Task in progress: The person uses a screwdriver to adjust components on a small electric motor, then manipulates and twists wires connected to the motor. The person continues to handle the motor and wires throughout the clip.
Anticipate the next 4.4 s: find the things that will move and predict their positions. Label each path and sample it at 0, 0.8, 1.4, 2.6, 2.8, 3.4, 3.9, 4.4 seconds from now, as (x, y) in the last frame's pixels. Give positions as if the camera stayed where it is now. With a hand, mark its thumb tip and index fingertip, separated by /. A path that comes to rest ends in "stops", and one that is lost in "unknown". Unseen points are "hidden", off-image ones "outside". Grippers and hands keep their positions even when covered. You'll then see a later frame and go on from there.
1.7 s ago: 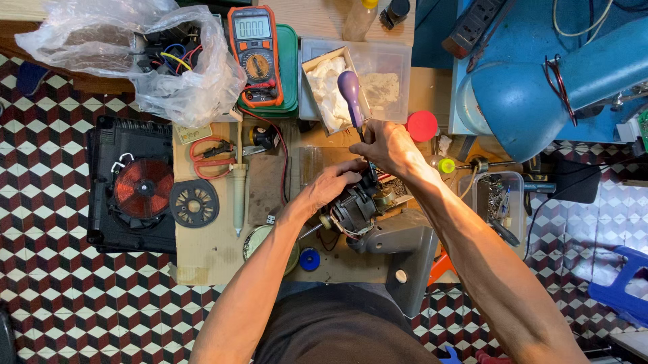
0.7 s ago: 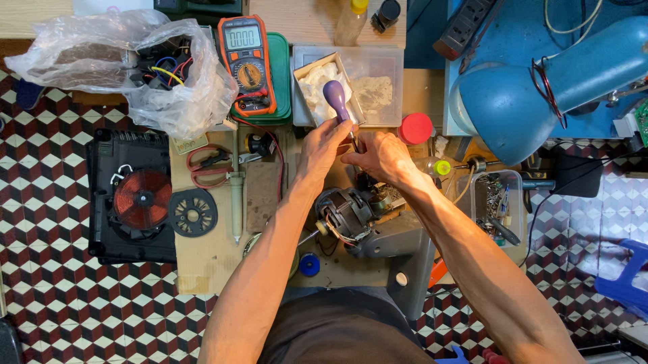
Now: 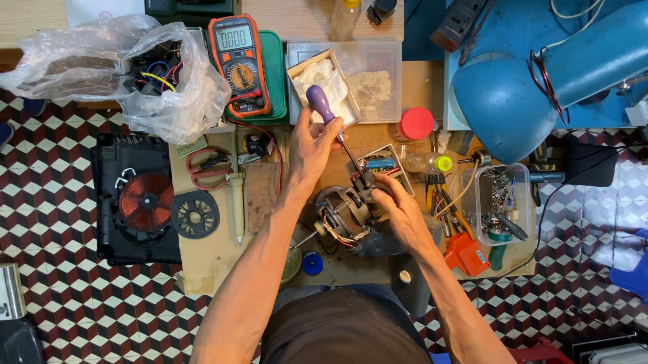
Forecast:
purple-handled screwdriver: (332, 123) (327, 127) (335, 125) (339, 129) (346, 129) (342, 129) stops
left hand: (338, 122)/(324, 103) (314, 99)/(305, 87) (308, 94)/(303, 82) (317, 87)/(313, 82) (318, 91)/(319, 82) (311, 91)/(312, 81) (316, 91)/(307, 83) (317, 92)/(311, 84)
right hand: (374, 191)/(373, 174) (359, 208)/(368, 179) stops

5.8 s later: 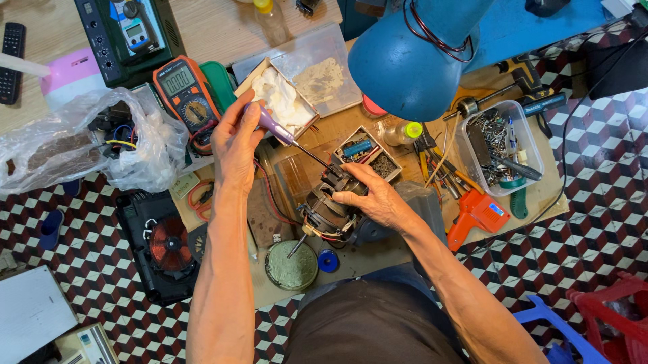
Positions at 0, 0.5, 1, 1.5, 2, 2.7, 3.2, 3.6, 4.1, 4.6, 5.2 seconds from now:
purple-handled screwdriver: (282, 133) (283, 132) (245, 144) (495, 169) (527, 159) stops
electric fan motor with wires and grey stand: (330, 210) (331, 212) (328, 216) (315, 237) (301, 244) (284, 298) outside outside outside outside outside
left hand: (252, 109)/(252, 93) (250, 111)/(253, 91) (220, 143)/(203, 115) (401, 289)/(399, 270) (326, 215)/(333, 192) (315, 251)/(318, 209) outside/(269, 340) outside outside outside outside/(363, 363)
right hand: (337, 197)/(340, 168) (339, 197)/(343, 167) (360, 208)/(364, 183) (489, 182)/(488, 173) (406, 211)/(435, 183) (435, 227)/(456, 196) (425, 299)/(451, 266) (440, 280)/(459, 257) (519, 348)/(509, 313) outside outside

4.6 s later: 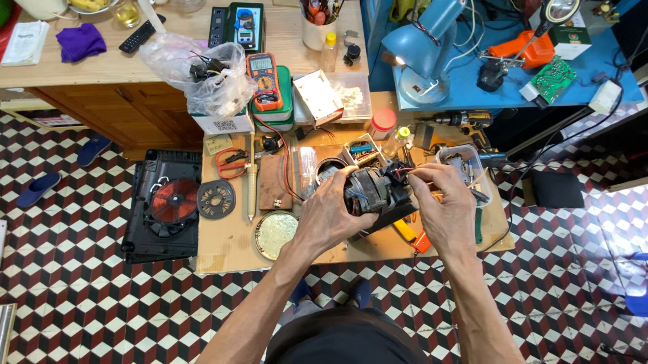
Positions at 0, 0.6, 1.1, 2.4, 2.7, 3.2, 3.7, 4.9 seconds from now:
electric fan motor with wires and grey stand: (369, 191) (370, 184) (366, 179) (370, 185) (386, 186) (387, 193) (389, 195) (372, 186)
left hand: (373, 219)/(354, 169) (375, 211)/(350, 159) (372, 188)/(353, 150) (384, 192)/(373, 157) (383, 186)/(376, 176) (375, 187)/(372, 182) (372, 187)/(373, 184) (350, 191)/(351, 187)
right hand: (412, 179)/(413, 170) (435, 180)/(433, 166) (393, 205)/(389, 193) (392, 183)/(394, 168) (404, 172)/(410, 156) (411, 177)/(403, 171) (403, 188)/(400, 178) (367, 219)/(366, 182)

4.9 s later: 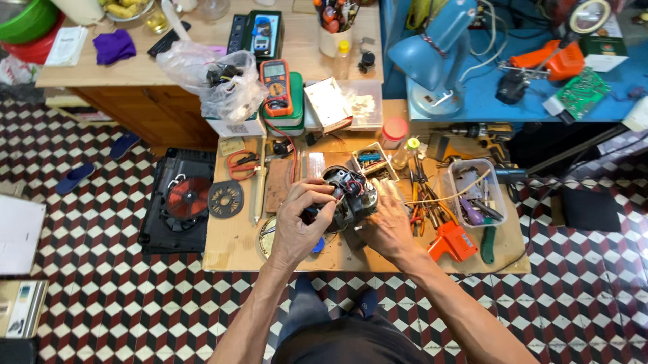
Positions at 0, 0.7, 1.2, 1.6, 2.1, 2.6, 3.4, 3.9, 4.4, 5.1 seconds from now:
electric fan motor with wires and grey stand: (344, 204) (316, 201) (347, 194) (339, 180) (337, 179) (331, 169) stops
left hand: (331, 206)/(332, 202) (298, 173)/(303, 177) (334, 164)/(339, 167) (323, 156)/(327, 162) (323, 155)/(327, 162) (326, 155)/(329, 162) (330, 164)/(325, 168) (328, 159)/(330, 164) (329, 157)/(330, 164) (331, 163)/(332, 165)
right hand: (360, 232)/(360, 195) (366, 248)/(362, 225) (389, 244)/(381, 219) (379, 222)/(360, 200) (376, 215)/(358, 185) (348, 146)/(349, 145) (340, 157)/(338, 162) (341, 147)/(344, 147) (342, 154)/(346, 157) (338, 153)/(339, 156)

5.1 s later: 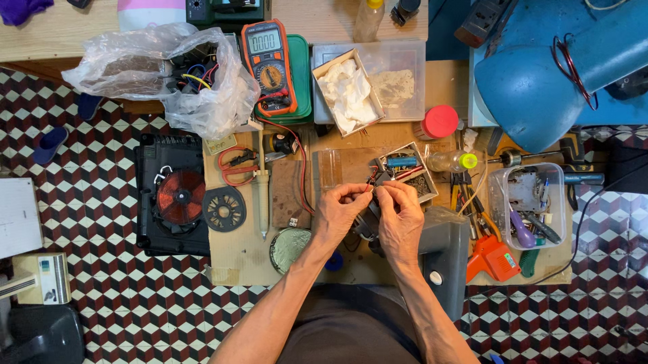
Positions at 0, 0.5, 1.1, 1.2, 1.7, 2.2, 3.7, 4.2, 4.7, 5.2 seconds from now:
right hand: (381, 192)/(380, 189) (387, 189)/(383, 186) (396, 183)/(392, 176) (393, 186)/(389, 175) (379, 175)/(380, 161) (375, 194)/(376, 181) (392, 188)/(390, 180) (393, 191)/(392, 180) (382, 172)/(384, 167) (372, 174)/(370, 170)

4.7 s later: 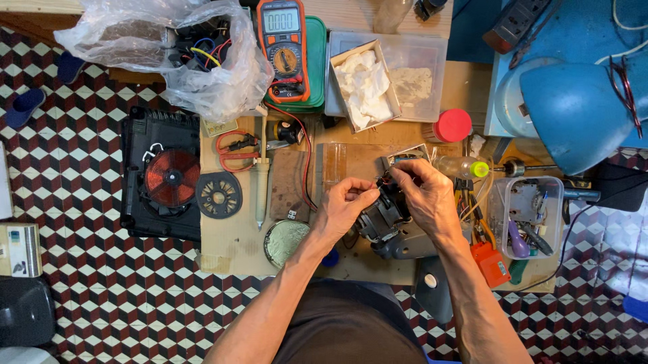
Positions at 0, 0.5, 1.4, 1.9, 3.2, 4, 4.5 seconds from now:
right hand: (395, 173)/(396, 168) (384, 174)/(381, 170) (386, 182)/(385, 179) (383, 187)/(383, 181) (387, 186)/(383, 182) (387, 190)/(389, 184) (394, 197)/(388, 188)

